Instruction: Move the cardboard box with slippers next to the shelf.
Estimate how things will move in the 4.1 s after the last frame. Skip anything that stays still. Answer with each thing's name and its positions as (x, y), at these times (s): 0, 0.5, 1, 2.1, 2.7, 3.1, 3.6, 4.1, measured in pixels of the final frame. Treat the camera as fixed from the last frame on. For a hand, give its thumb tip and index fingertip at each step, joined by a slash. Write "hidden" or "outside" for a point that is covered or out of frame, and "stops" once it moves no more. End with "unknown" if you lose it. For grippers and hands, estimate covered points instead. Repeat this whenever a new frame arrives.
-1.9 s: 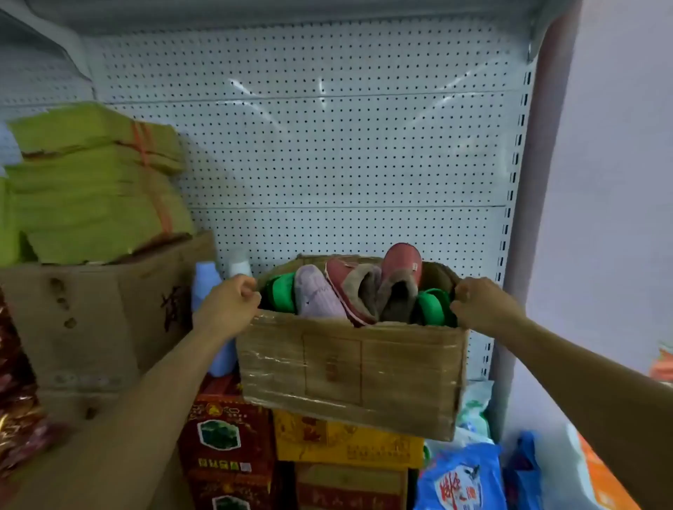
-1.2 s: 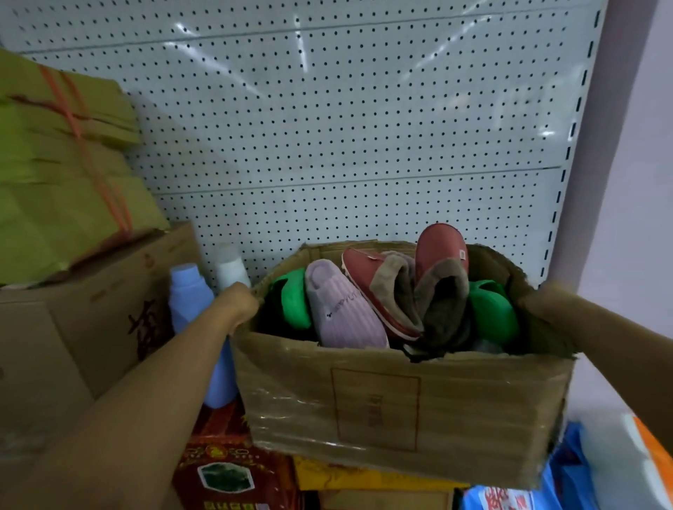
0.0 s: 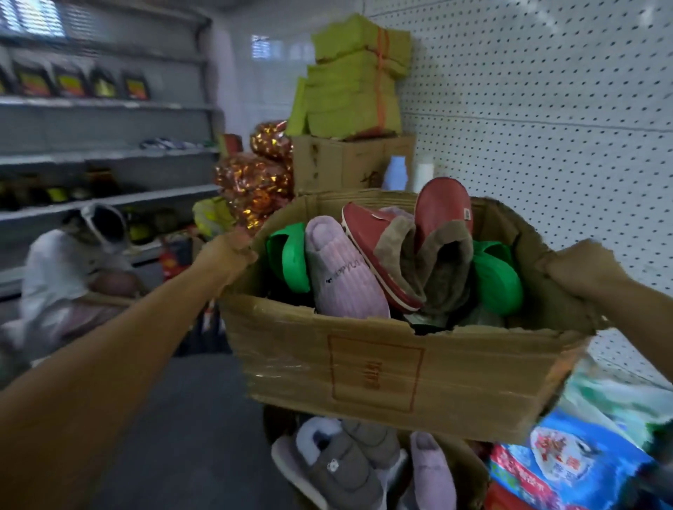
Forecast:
worn cardboard box of red, green and lilac slippers: (405, 321) (210, 368) outside outside outside outside outside outside
left hand: (254, 252)/(247, 255) outside outside outside outside outside outside outside
right hand: (549, 265)/(563, 279) (282, 271)/(297, 291) (68, 339)/(75, 348) outside outside outside/(6, 493) outside outside

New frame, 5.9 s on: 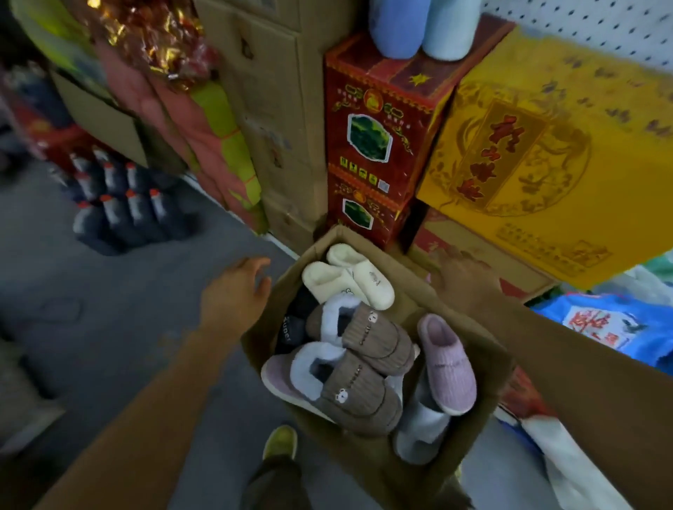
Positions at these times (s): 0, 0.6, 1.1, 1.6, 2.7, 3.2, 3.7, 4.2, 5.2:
green-sided cardboard box of slippers: (376, 363) (394, 355) (380, 348) (383, 366) outside outside hidden hidden hidden
left hand: (267, 276)/(266, 259) (318, 439)/(298, 427) (322, 437)/(323, 443) (310, 467)/(320, 481) unknown
right hand: (435, 270)/(434, 258) (444, 308)/(442, 299) (433, 300)/(434, 294) (430, 301)/(432, 296) outside outside unknown

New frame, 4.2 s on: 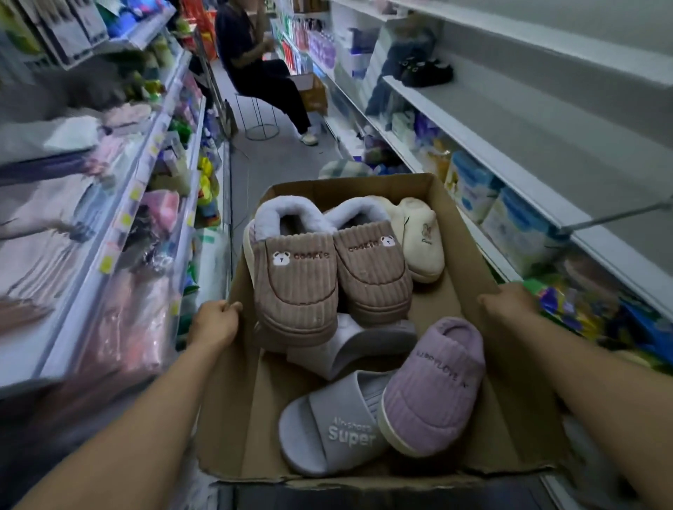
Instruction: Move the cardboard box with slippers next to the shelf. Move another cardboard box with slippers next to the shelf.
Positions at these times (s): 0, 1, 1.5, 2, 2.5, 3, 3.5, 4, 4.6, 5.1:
green-sided cardboard box of slippers: (373, 331) (331, 156) (336, 156) (341, 159) (342, 158) (335, 134) (335, 134) (335, 134) hidden hidden
left hand: (237, 306)/(233, 326) (270, 144)/(271, 151) (288, 150)/(288, 157) (298, 162)/(298, 168) (302, 165)/(300, 167) (316, 131)/(315, 132) (355, 68)/(360, 58) (413, 29)/(429, 16) (540, 123)/(608, 83) unknown
right hand: (478, 300)/(483, 303) (383, 141)/(389, 144) (374, 146)/(375, 150) (378, 154)/(379, 157) (376, 153)/(382, 154) (377, 130)/(379, 129) (410, 83)/(415, 74) (444, 61)/(469, 50) (489, 249)/(576, 239) unknown

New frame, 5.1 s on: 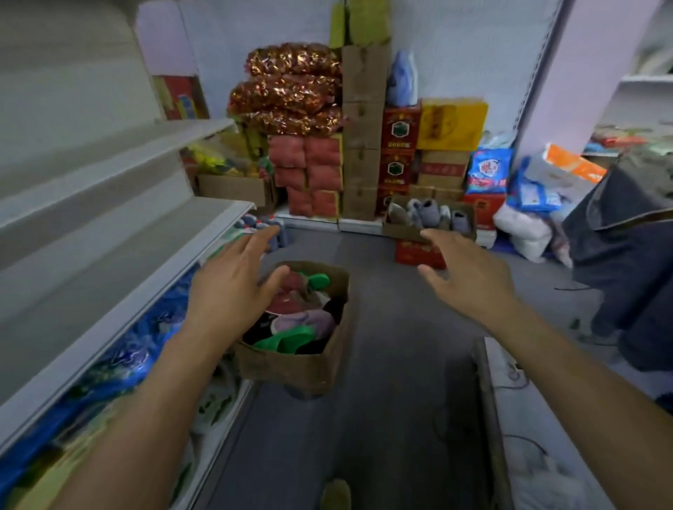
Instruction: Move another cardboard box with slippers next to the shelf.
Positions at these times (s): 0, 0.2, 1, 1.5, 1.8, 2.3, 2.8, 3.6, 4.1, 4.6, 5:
shallow cardboard box of grey and brown slippers: (429, 221) (429, 221) (429, 221) (429, 221) (436, 217) (432, 238) (418, 251) (430, 234) (416, 218) (389, 229) (368, 267)
left hand: (286, 269)/(276, 228) (327, 210)/(322, 180) (412, 151)/(409, 148) (417, 148)/(413, 149) (418, 160)/(415, 163) (441, 208)/(434, 212) (430, 235)/(426, 241) (440, 219)/(440, 223) (439, 204)/(444, 205) (440, 216)/(443, 216) (457, 254)/(456, 259)
right hand: (418, 262)/(424, 227) (422, 213)/(430, 190) (462, 149)/(465, 147) (452, 148)/(451, 149) (453, 157)/(451, 158) (450, 183)/(449, 185) (443, 204)/(441, 206) (439, 183)/(435, 184) (419, 162)/(418, 164) (384, 165)/(389, 164) (341, 194)/(350, 188)

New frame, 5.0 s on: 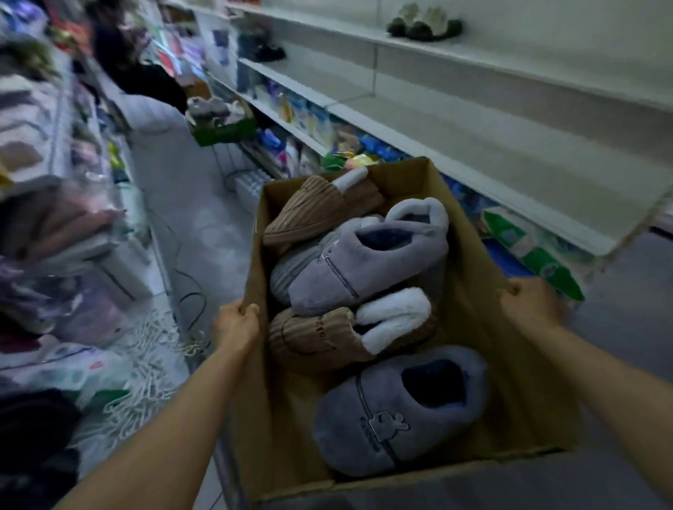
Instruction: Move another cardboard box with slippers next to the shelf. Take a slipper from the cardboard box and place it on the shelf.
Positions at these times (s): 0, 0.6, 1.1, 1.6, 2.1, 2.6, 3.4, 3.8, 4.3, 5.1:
shallow cardboard box of grey and brown slippers: (389, 336) (290, 254) (270, 210) (267, 205) (276, 220) (276, 217) (269, 211) (266, 203) stops
left hand: (252, 305)/(256, 313) (170, 203)/(172, 211) (174, 151)/(176, 155) (184, 142)/(186, 147) (211, 170)/(212, 176) (228, 186)/(228, 189) (234, 174)/(233, 175) (238, 133)/(240, 134) (244, 57)/(250, 51) (287, 78)/(304, 63)
right hand: (505, 296)/(513, 309) (322, 171)/(322, 173) (285, 130)/(287, 133) (273, 130)/(274, 133) (279, 155)/(280, 158) (286, 166)/(287, 169) (282, 161)/(283, 161) (271, 130)/(275, 130) (270, 69)/(280, 67) (299, 95)/(313, 72)

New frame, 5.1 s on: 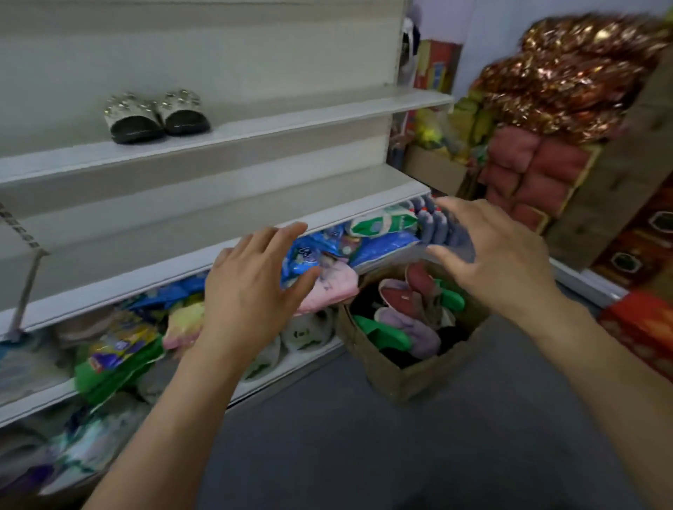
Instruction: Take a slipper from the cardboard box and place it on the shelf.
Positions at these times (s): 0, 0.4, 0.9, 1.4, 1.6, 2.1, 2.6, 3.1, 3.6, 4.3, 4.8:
red slipper with brown fur cuff: (402, 300) (402, 300) (402, 300) (402, 300) (404, 306) (406, 311) (405, 297) (406, 278) (420, 254) (308, 279) (100, 341)
red slipper with brown fur cuff: (423, 286) (423, 286) (423, 286) (423, 286) (423, 284) (423, 284) (419, 274) (401, 256) (391, 234) (246, 290) (15, 368)
left hand: (314, 269)/(299, 228) (432, 259)/(421, 224) (426, 249)/(415, 236) (402, 284)/(398, 283) (391, 288)/(375, 293) (387, 293)/(380, 296) (384, 282)/(379, 283) (389, 271)/(386, 270) (376, 242)/(372, 250) (238, 310)/(237, 306) outside
right hand: (431, 247)/(442, 201) (518, 259)/(518, 231) (480, 243)/(473, 233) (453, 284)/(452, 290) (441, 290)/(442, 293) (433, 275)/(433, 281) (431, 262)/(430, 266) (416, 249)/(415, 250) (411, 223)/(413, 221) (285, 248)/(265, 249) (41, 305)/(11, 314)

